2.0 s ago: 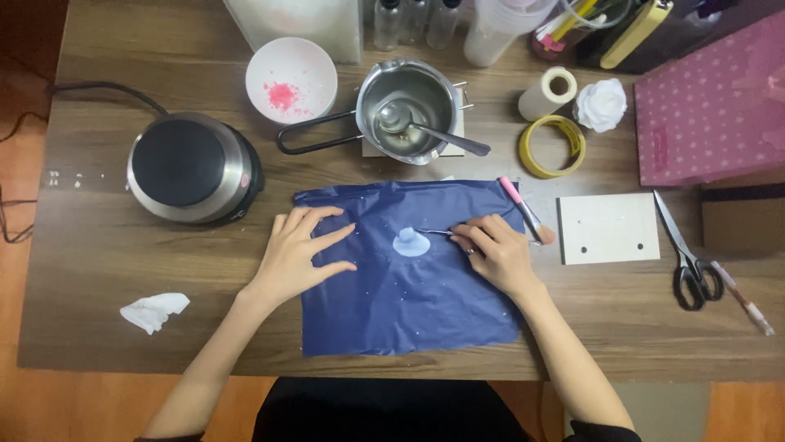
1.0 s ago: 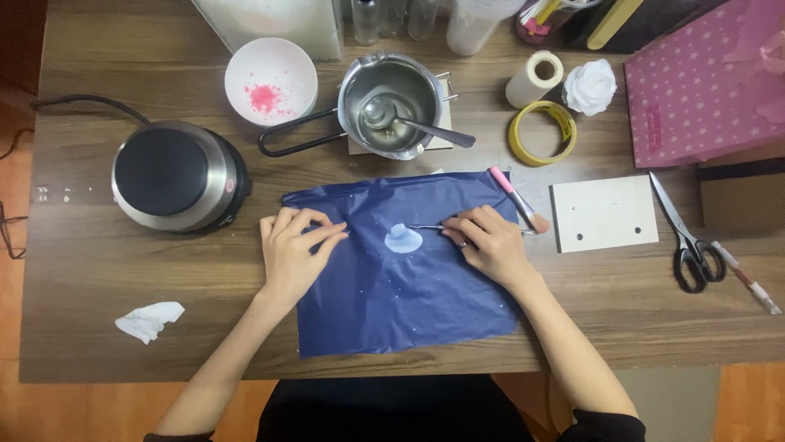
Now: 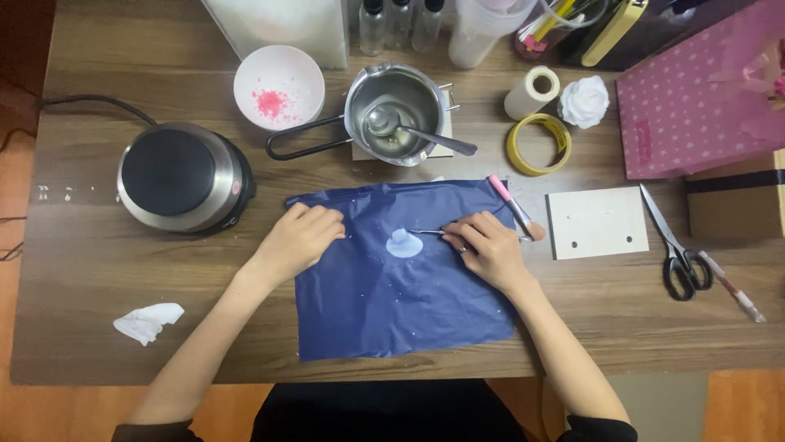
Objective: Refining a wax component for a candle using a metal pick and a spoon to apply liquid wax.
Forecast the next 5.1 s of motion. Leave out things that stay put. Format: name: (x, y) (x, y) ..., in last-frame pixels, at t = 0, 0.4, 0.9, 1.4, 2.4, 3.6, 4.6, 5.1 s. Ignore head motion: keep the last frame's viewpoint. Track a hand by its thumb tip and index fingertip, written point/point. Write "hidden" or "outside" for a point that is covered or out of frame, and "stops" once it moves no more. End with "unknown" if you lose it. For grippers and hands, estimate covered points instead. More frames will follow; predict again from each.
thin metal pick: (470, 235) (469, 236) (471, 233) (498, 230) (492, 238) (481, 238) (477, 236) (476, 234)
left hand: (346, 230)/(338, 233) (404, 121)/(391, 124) (368, 124)/(406, 103) (390, 242)/(395, 219) (406, 265)/(410, 226) stops
right hand: (444, 231)/(448, 231) (445, 232)/(449, 232) (450, 228)/(452, 226) (474, 224)/(465, 233) (469, 237)/(459, 241) (453, 241)/(454, 239) (445, 233)/(448, 235) (444, 234)/(446, 235)

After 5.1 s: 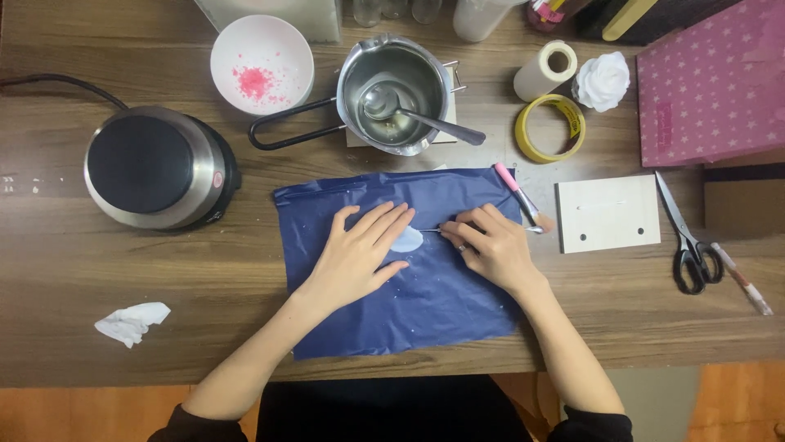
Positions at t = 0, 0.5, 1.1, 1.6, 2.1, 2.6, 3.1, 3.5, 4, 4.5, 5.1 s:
thin metal pick: (481, 230) (484, 234) (481, 239) (477, 244) (473, 245) (474, 247) (477, 246) (471, 252) (458, 267) (449, 281) (443, 283)
right hand: (446, 229)/(448, 230) (450, 237)/(454, 240) (445, 243)/(446, 244) (440, 246)/(440, 246) (435, 247)/(435, 246) (439, 249)/(436, 248) (442, 249)/(441, 248) (437, 251)/(434, 250) (439, 266)/(431, 261) (433, 274)/(432, 271) (428, 277)/(431, 275)

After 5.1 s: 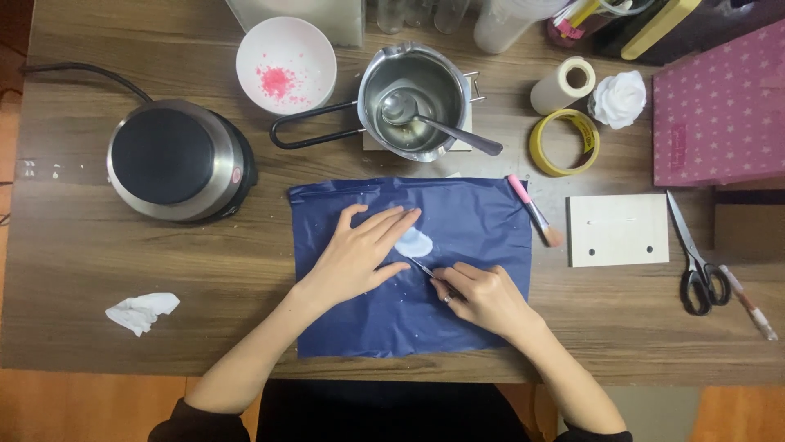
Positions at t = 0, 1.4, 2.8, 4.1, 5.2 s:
thin metal pick: (451, 290) (447, 288) (444, 289) (460, 283) (468, 270)
right hand: (437, 282)/(439, 281) (434, 279)/(438, 280) (427, 279)/(433, 278) (443, 274)/(456, 279) (448, 259)/(458, 263)

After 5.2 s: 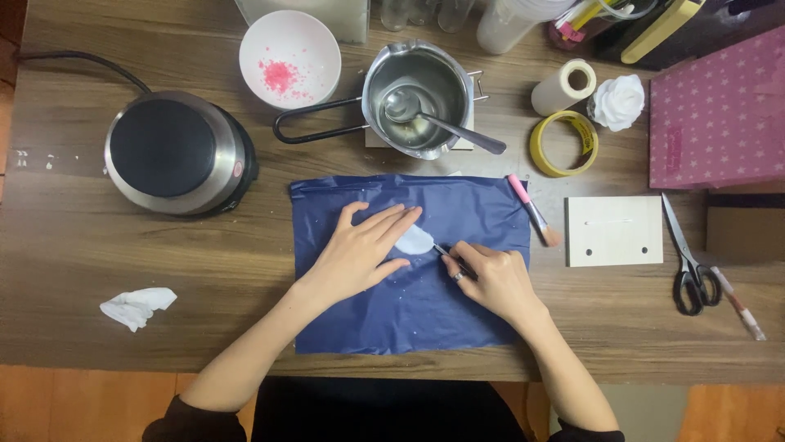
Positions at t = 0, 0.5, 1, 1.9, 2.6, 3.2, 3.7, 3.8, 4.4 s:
thin metal pick: (466, 269) (467, 269) (466, 270) (456, 276) stops
right hand: (447, 258)/(456, 262) (447, 255)/(455, 261) (444, 261)/(455, 261) (433, 265)/(444, 268) (431, 267)/(441, 269) (436, 271)/(447, 276) (431, 267)/(440, 270) stops

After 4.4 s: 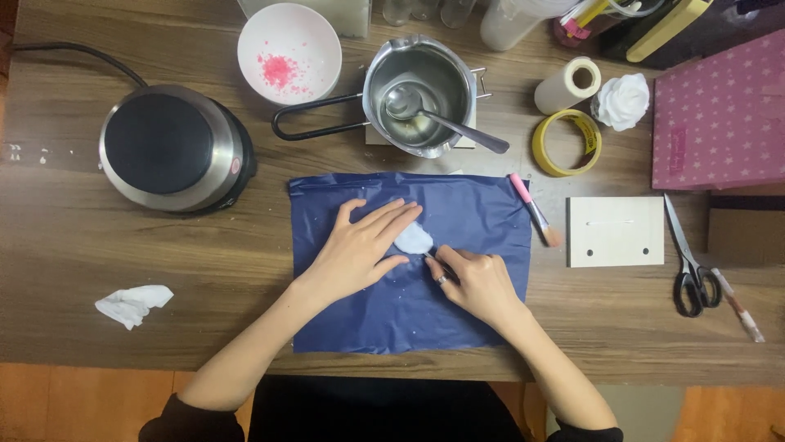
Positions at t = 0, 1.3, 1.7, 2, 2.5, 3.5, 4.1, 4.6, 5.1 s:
white wax petal: (413, 239) (413, 239) (413, 239) (413, 239) (413, 239) (410, 247) (402, 258) (393, 213) (394, 231)
thin metal pick: (454, 277) (458, 272) (462, 269) (462, 268) (464, 267) (470, 245) (485, 268) stops
left hand: (406, 259)/(421, 211) (406, 260)/(420, 210) (406, 259)/(421, 209) (406, 259)/(421, 209) (406, 260)/(421, 208) (404, 244)/(410, 196) (399, 248)/(404, 194) (374, 219)/(363, 173) (381, 227)/(374, 183)
right hand: (430, 262)/(443, 270) (434, 258)/(449, 268) (438, 254)/(452, 263) (441, 253)/(454, 263) (442, 253)/(456, 261) (454, 239)/(463, 239) (411, 250)/(412, 240) (406, 214)/(411, 208) (395, 224)/(399, 223)

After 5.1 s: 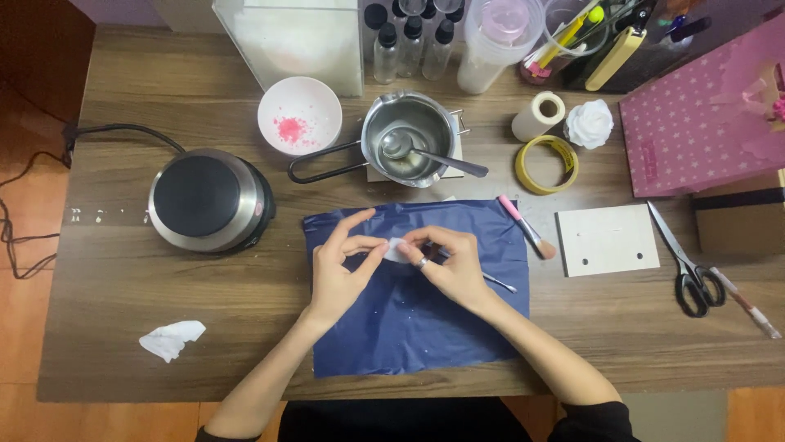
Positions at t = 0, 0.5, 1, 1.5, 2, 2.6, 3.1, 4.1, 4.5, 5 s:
left hand: (386, 249)/(377, 211) (390, 247)/(394, 239) (388, 250)/(395, 247) (387, 247)/(395, 242) (388, 248)/(393, 239) (398, 260)/(401, 240) (397, 259)/(402, 249) (389, 250)/(391, 240) (394, 255)/(397, 243) (395, 254)/(400, 240)

